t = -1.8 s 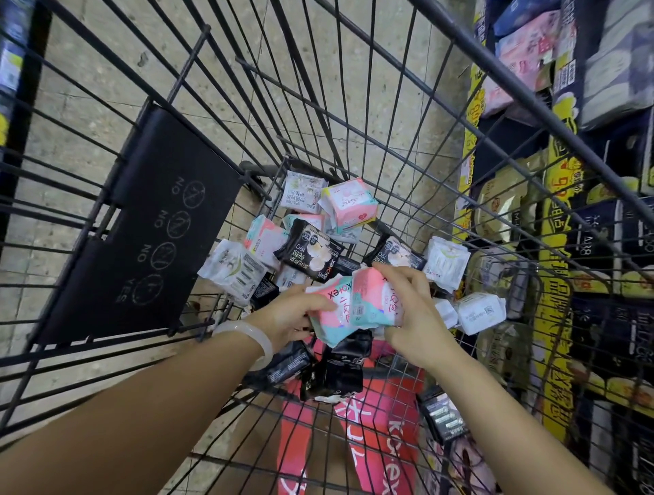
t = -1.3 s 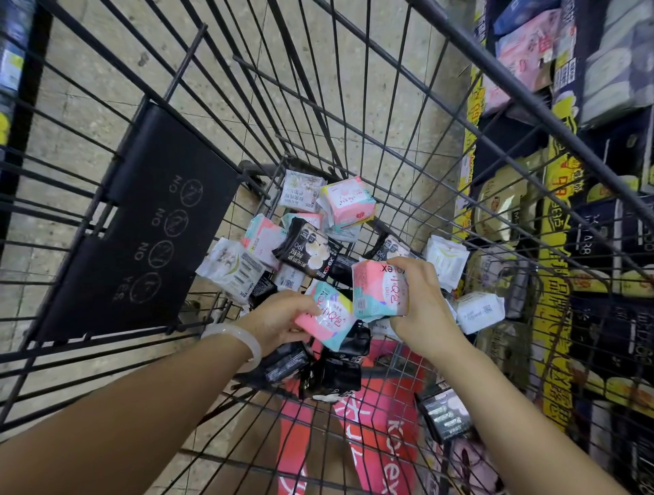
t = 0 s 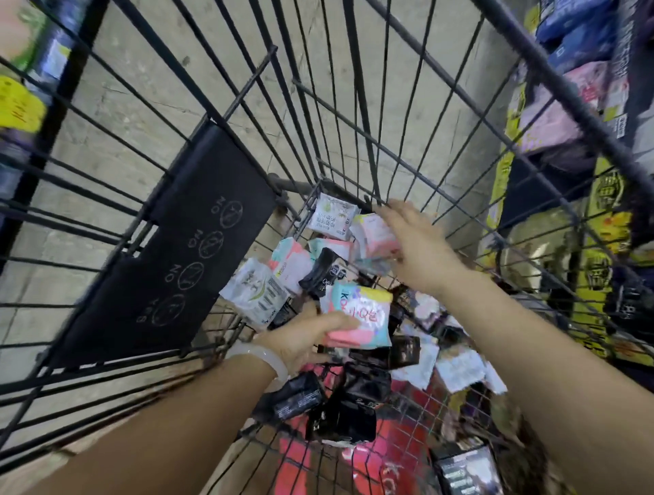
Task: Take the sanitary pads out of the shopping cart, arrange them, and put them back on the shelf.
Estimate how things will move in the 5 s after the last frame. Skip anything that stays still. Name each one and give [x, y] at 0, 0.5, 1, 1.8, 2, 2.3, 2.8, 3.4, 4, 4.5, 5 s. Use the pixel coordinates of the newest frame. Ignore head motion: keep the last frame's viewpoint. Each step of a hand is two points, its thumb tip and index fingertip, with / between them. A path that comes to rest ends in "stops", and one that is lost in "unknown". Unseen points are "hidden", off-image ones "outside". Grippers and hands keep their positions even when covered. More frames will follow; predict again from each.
pink and teal Kotex pad pack: [329, 311] [327, 313] [322, 337] hidden hidden hidden hidden hidden hidden hidden hidden
pink and teal Kotex pad pack: [360, 316] [355, 316] [344, 335] hidden hidden hidden hidden hidden hidden hidden hidden
pink and teal Kotex pad pack: [376, 236] [418, 263] [389, 326] [354, 327] [351, 326] [376, 330] [594, 382] hidden hidden hidden hidden
left hand: [368, 325]/[347, 315] [353, 325]/[350, 324] [352, 285]/[354, 303] [350, 310]/[363, 313] [352, 307]/[366, 313] [389, 331]/[392, 322] outside/[604, 378] unknown
right hand: [379, 258]/[376, 205] [423, 249]/[426, 245] [382, 291]/[390, 298] [355, 318]/[336, 322] [352, 315]/[334, 310] [389, 330]/[369, 311] outside/[543, 330] unknown

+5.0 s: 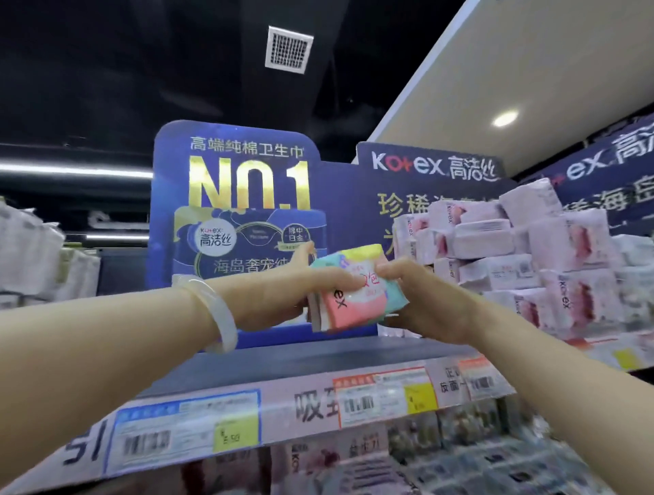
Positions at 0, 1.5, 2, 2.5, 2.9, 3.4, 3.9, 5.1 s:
pink and teal Kotex pad pack: [355, 289] hidden [481, 321] [495, 319] [491, 320] hidden hidden hidden

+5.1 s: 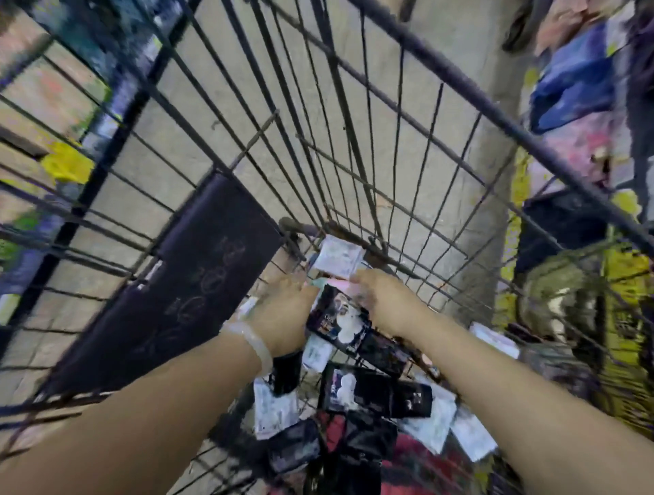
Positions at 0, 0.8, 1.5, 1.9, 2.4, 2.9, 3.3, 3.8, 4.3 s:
pink and teal Kotex pad pack: hidden [305, 297] [376, 338] [390, 355] [388, 355] [379, 361] [397, 364] hidden hidden
pink and teal Kotex pad pack: [337, 286] [372, 282] [447, 333] [458, 341] [442, 345] [429, 348] [434, 347] [429, 356] [410, 310]
left hand: [303, 322]/[312, 282] [321, 315]/[293, 274] [364, 313]/[383, 322] [406, 347]/[397, 348] [403, 348]/[397, 340] [388, 361]/[390, 341] [435, 338]/[405, 335] [449, 358]/[414, 327] [418, 297]/[425, 302]
right hand: [369, 302]/[354, 280] [370, 300]/[377, 273] [448, 346]/[451, 315] [468, 365]/[460, 319] [434, 381]/[458, 329] [422, 389]/[442, 308] [408, 391]/[439, 335] [434, 345]/[445, 318] [423, 302]/[411, 290]

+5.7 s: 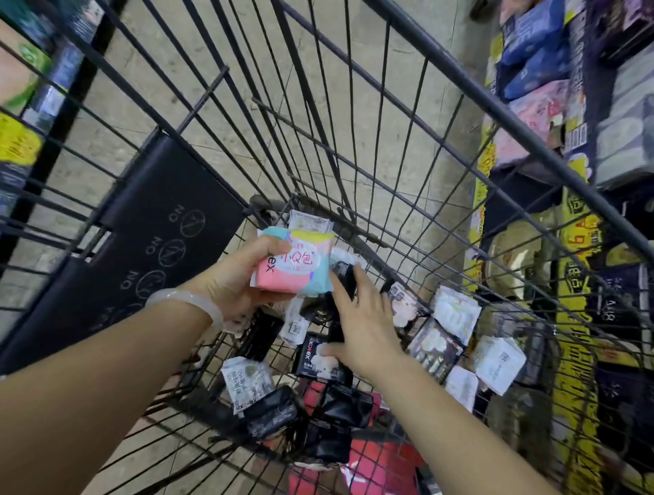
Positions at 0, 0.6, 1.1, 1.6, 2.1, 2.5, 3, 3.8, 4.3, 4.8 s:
pink and teal Kotex pad pack: [293, 261] [271, 243] [339, 267] [408, 282] [526, 312] hidden hidden hidden hidden hidden
black pad pack: [341, 282] [389, 309] [395, 357] stops
left hand: [290, 249]/[298, 244] [266, 227]/[274, 228] [338, 251]/[341, 245] [428, 261]/[420, 270] [570, 296]/[522, 294] unknown
right hand: [323, 341]/[330, 263] [396, 326]/[397, 281] [356, 239]/[343, 259] [430, 261]/[404, 263] [565, 358]/[517, 284] unknown

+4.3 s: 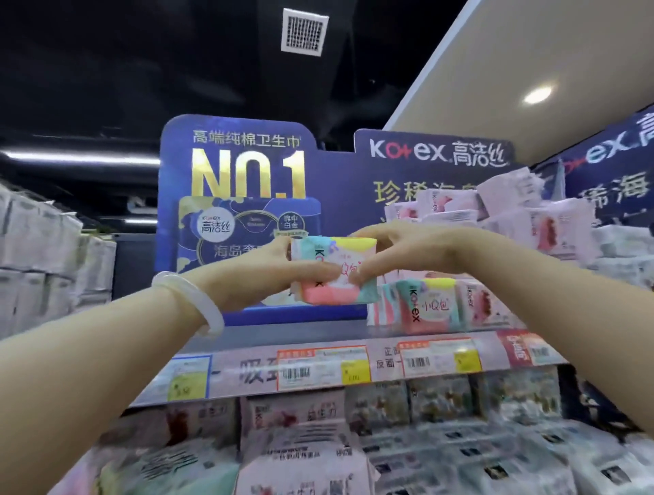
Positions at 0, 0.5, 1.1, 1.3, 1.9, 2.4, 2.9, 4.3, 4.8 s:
pink and teal Kotex pad pack: [335, 270] [376, 308] [377, 309] [377, 308] [377, 308] hidden hidden hidden hidden
left hand: [341, 276]/[341, 269] [378, 324]/[362, 313] [370, 316]/[344, 298] [352, 317]/[328, 268] outside unknown
right hand: [346, 284]/[337, 264] [385, 319]/[363, 294] [380, 317]/[359, 283] [351, 312]/[334, 266] outside unknown

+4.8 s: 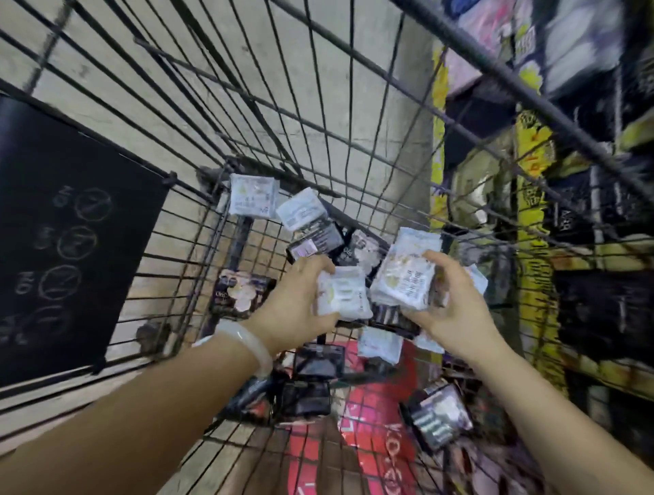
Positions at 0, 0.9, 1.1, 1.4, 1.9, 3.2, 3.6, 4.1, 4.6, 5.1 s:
white panty liner pack: [343, 293] [324, 305] [318, 306] [312, 309] [290, 305] [283, 318] [273, 315] hidden hidden hidden
white panty liner pack: [405, 277] [386, 298] [376, 296] [361, 295] [315, 303] [287, 298] [274, 300] hidden hidden hidden
white panty liner pack: hidden hidden hidden hidden hidden hidden [332, 252] [284, 295] [277, 294] [266, 290]
white panty liner pack: [301, 209] [301, 209] [301, 209] [301, 209] [301, 209] [301, 209] [301, 209] [301, 209] [297, 224] [322, 259]
left hand: [339, 312]/[336, 268] [315, 259]/[315, 289] [308, 258]/[303, 283] [301, 262]/[299, 293] [305, 275]/[292, 278] [289, 302]/[299, 291] [264, 268]/[284, 283] [285, 285]/[290, 285] [283, 294]/[281, 287] [273, 287]/[276, 284]
right hand: [399, 309]/[418, 255] [392, 252]/[414, 287] [385, 255]/[402, 288] [369, 298]/[374, 268] [317, 294]/[324, 272] [294, 329]/[311, 281] [328, 278]/[356, 242] [285, 322]/[292, 273] [279, 236]/[290, 208] [329, 212]/[316, 250]

